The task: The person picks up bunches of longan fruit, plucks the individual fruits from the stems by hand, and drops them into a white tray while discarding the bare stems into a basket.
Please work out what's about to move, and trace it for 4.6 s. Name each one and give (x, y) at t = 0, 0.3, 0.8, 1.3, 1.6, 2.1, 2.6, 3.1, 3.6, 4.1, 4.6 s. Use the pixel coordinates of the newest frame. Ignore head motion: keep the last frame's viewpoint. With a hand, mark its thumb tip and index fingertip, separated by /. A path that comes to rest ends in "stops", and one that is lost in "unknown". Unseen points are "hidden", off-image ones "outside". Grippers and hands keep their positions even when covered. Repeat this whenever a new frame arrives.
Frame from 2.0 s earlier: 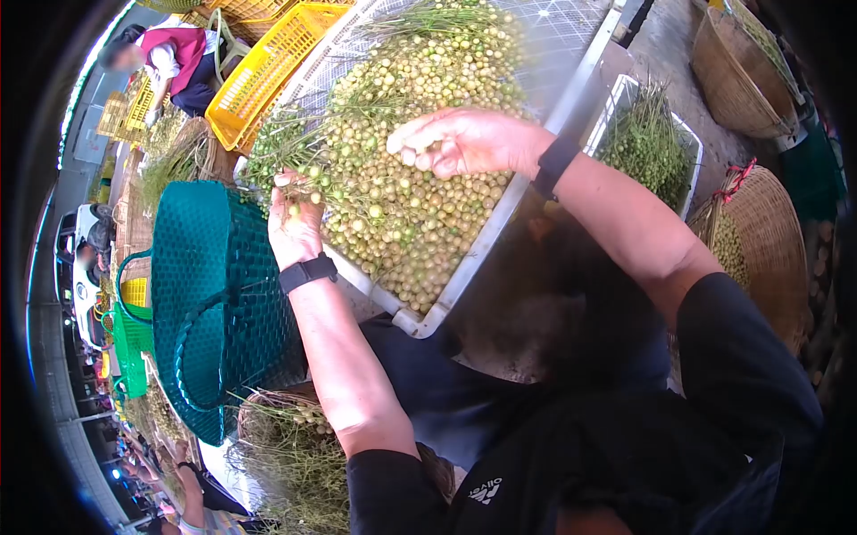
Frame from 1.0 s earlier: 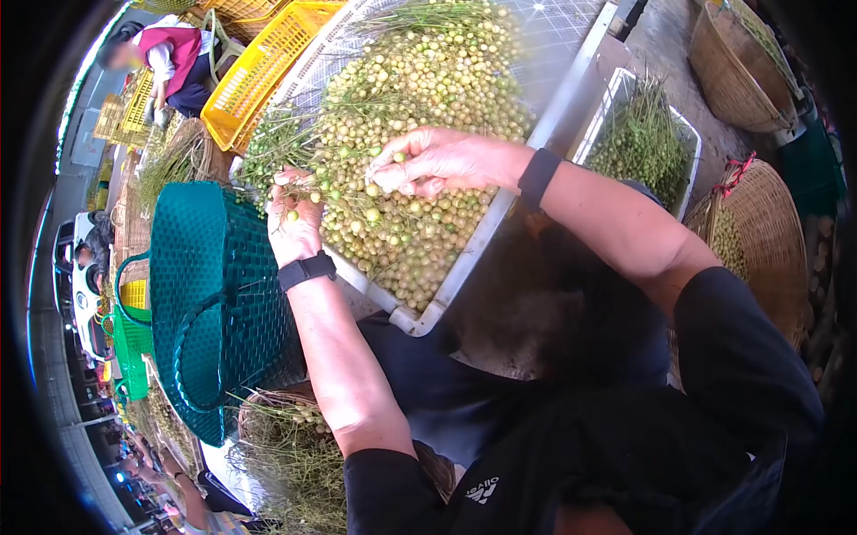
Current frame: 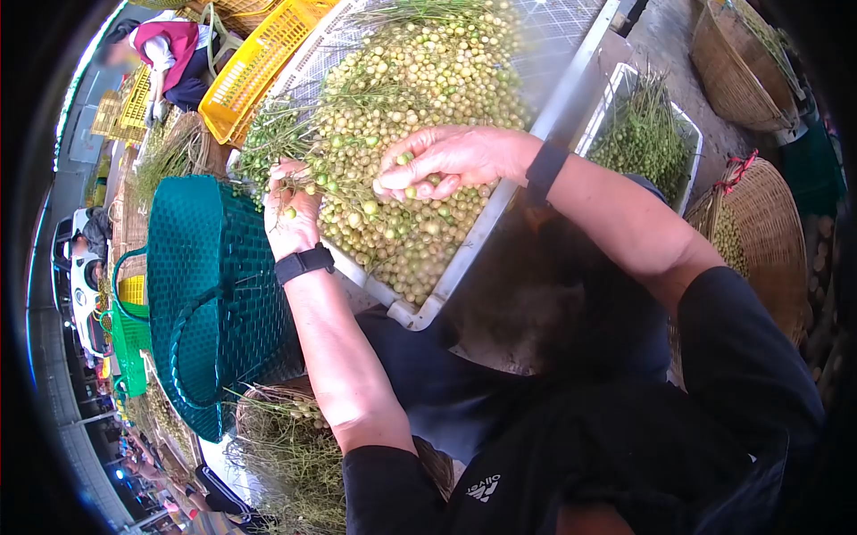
longan bunch on thin stems: (337, 185) (341, 187) (347, 195) (342, 194) (338, 196) (358, 189) (362, 189) (354, 188) (331, 188) (312, 175) (306, 171)
left hand: (274, 169)/(278, 158) (280, 167)/(284, 157) (290, 164)/(294, 153) (285, 171)/(289, 156) (278, 171)/(282, 159) (260, 195)/(295, 153) (270, 188)/(296, 149) (290, 163)/(286, 153) (259, 185)/(264, 174) (259, 198)/(253, 190) (277, 200)/(277, 197)
right hand: (388, 182)/(387, 197) (398, 195)/(399, 199) (375, 183)/(365, 186) (379, 171)/(364, 172) (384, 166)/(383, 175) (385, 196)/(369, 192) (398, 187)/(379, 195) (384, 193)/(372, 196) (398, 162)/(397, 173) (423, 178)/(416, 177) (403, 162)/(410, 173)

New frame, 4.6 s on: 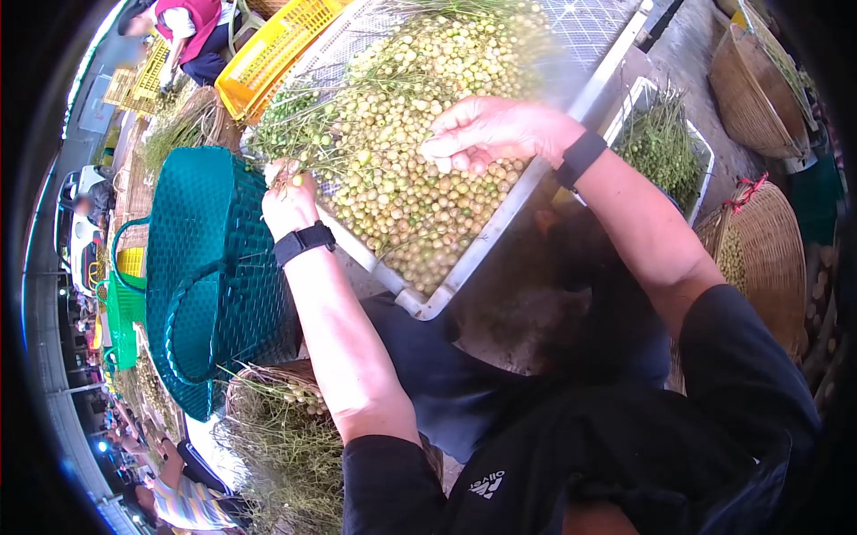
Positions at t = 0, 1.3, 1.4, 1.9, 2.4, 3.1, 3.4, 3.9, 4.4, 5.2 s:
longan bunch on thin stems: (325, 150) (330, 147) (332, 145) (345, 150) (341, 154) (339, 173) (354, 168) (356, 168) (349, 176) (382, 175)
left hand: (293, 177)/(293, 174) (274, 181)/(275, 166) (274, 178)/(275, 164) (286, 168)/(283, 158) (284, 168)/(283, 160) (277, 163)/(272, 162) (285, 146)/(290, 154) (271, 141)/(284, 143) (261, 137)/(281, 141) (301, 109)/(320, 123)
right hand: (432, 146)/(437, 158) (429, 106)/(424, 119) (423, 107)/(419, 127) (411, 124)/(403, 134) (430, 95)/(424, 108) (428, 110)/(414, 111) (413, 100)/(406, 115) (421, 135)/(417, 148) (436, 88)/(423, 103) (405, 150)/(396, 153)

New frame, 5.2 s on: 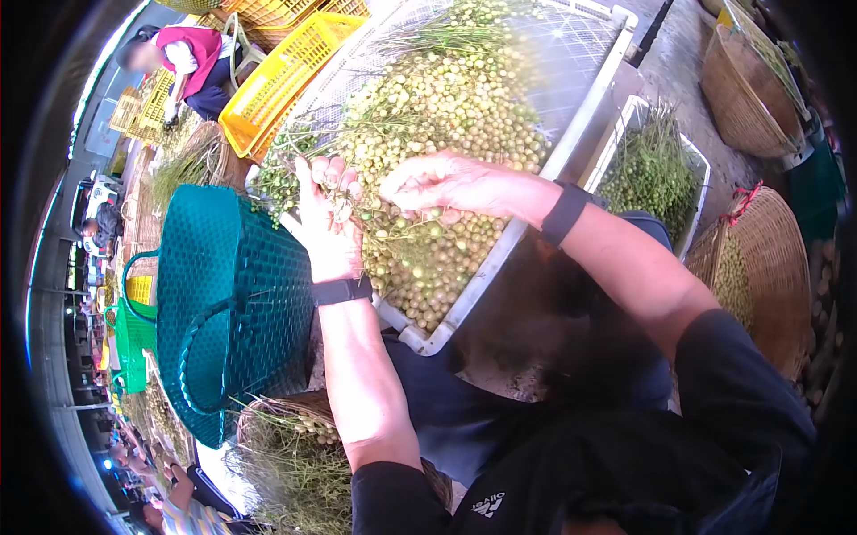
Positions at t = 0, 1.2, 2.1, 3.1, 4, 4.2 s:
longan bunch on thin stems: (378, 225) (387, 209) (391, 217) (389, 223) stops
left hand: (299, 163)/(318, 177) (328, 152)/(347, 170) (316, 159)/(343, 165) (315, 155)/(333, 168) (311, 167)/(331, 177) (307, 170)/(327, 176)
right hand: (398, 201)/(391, 203) (400, 200)/(402, 206) (403, 215)/(410, 207) (409, 185)/(406, 194) (401, 228)/(399, 221) (400, 204)/(399, 208)

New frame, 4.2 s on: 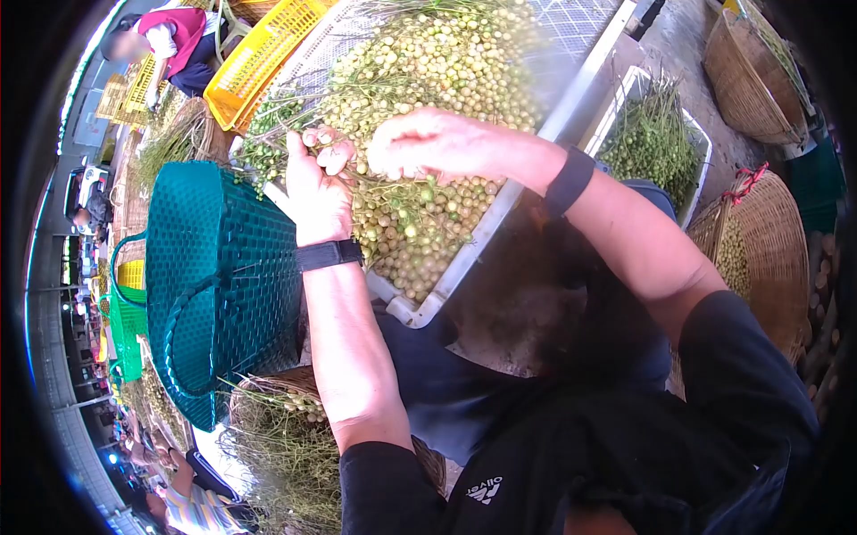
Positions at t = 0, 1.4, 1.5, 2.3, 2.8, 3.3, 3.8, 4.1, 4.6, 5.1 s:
longan bunch on thin stems: (375, 191) (332, 190) (332, 189) (348, 193) (354, 187) (339, 179) (343, 183) (340, 186) (335, 183) (338, 179)
handful of green longan fruits: hidden (430, 165) (427, 162) (408, 145) (410, 153) (411, 145) hidden hidden hidden hidden
left hand: (287, 135)/(307, 139) (256, 163)/(263, 170) (254, 161)/(266, 168) (284, 148)/(299, 151) (282, 148)/(296, 148) (276, 151)/(283, 156) (275, 153)/(285, 154) (264, 158)/(275, 163) (261, 161)/(273, 167) (256, 173)/(276, 168)
right hand: (383, 164)/(383, 169) (383, 161)/(385, 178) (377, 165)/(387, 178) (384, 172)/(370, 170) (389, 185)/(378, 176) (389, 174)/(384, 173) (388, 142)/(372, 144) (397, 144)/(384, 156) (384, 173)/(383, 180) (380, 166)/(383, 176)

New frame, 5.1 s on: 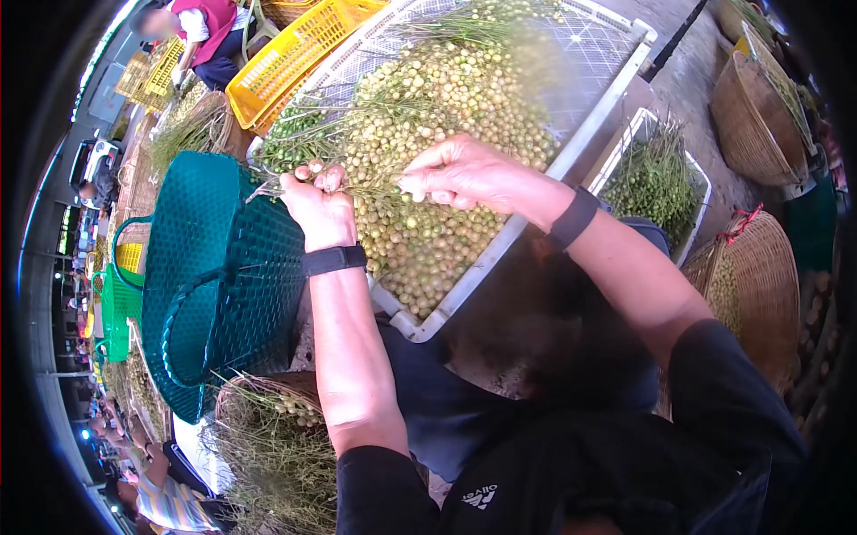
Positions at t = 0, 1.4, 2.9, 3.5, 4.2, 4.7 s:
longan bunch on thin stems: (362, 191) (354, 191) (328, 188) (348, 188) (361, 191) (333, 191)
handful of green longan fruits: hidden (435, 176) (454, 218) hidden hidden (461, 192)
left hand: (279, 174)/(300, 173) (280, 180)/(294, 179) (284, 190)/(274, 194) (293, 181)/(293, 188) (313, 178)/(306, 184) (285, 186)/(285, 191)
right hand: (406, 184)/(406, 194) (402, 192)/(400, 199) (408, 218)/(408, 229) (401, 196)/(399, 209) (394, 215)/(391, 222) (438, 184)/(429, 224)

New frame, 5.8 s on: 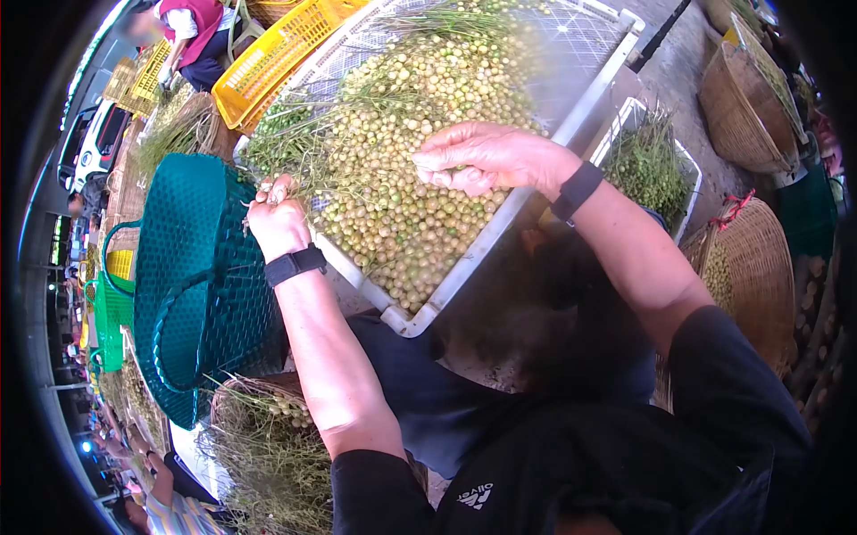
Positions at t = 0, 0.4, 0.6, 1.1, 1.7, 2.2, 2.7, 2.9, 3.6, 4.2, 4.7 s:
longan bunch on thin stems: (316, 191) (314, 192) (326, 190) (331, 188) (313, 189) (327, 190) (327, 186) (334, 183) (340, 197) (338, 192) (283, 234)
handful of green longan fruits: (458, 170) (462, 166) (457, 178) (446, 205) (461, 212) (442, 210) hidden hidden hidden hidden hidden
left hand: (289, 208)/(280, 194) (285, 204)/(282, 196) (289, 196)/(286, 190) (298, 189)/(280, 186) (289, 203)/(286, 190) (291, 192)/(277, 191) (289, 195)/(273, 191) (291, 186)/(279, 188) (297, 172)/(302, 168) (268, 162)/(282, 165) (206, 198)/(224, 202)
right hand: (420, 154)/(434, 185) (425, 156)/(431, 178) (410, 180)/(412, 200) (399, 193)/(395, 215) (414, 212)/(409, 232) (396, 203)/(389, 221) (413, 189)/(413, 202) (419, 157)/(425, 171) (579, 138)/(575, 144) (631, 181)/(628, 184) (440, 217)/(440, 216)

